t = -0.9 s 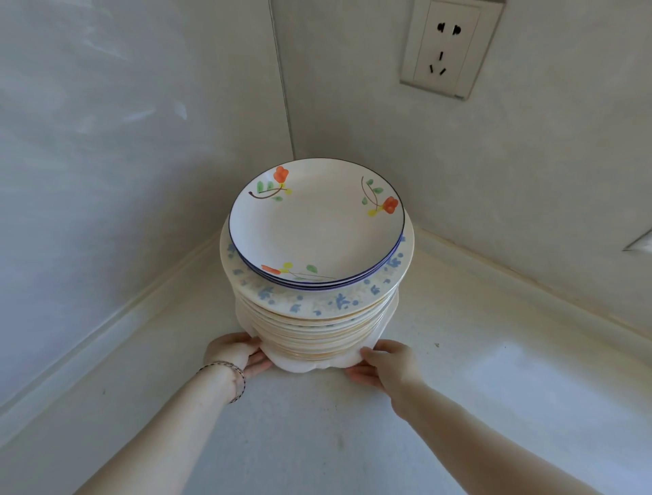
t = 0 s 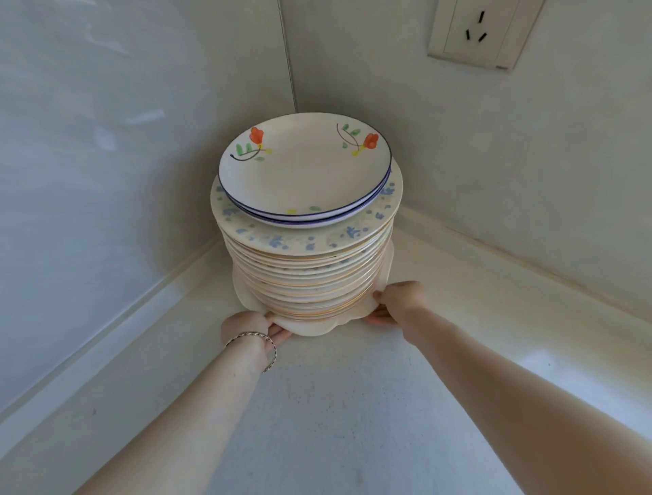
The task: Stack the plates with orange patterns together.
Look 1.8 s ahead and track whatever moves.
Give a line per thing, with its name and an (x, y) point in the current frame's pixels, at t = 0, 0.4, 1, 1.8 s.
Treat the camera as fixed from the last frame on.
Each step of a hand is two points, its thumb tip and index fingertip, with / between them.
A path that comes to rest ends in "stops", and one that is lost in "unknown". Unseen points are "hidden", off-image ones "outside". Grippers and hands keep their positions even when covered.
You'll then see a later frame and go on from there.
left hand: (278, 320)/(283, 313) (265, 302)/(266, 293) (266, 298)/(271, 294) (220, 151)/(240, 163)
right hand: (378, 300)/(375, 299) (367, 303)/(362, 302) (362, 303)/(355, 300) (394, 142)/(373, 155)

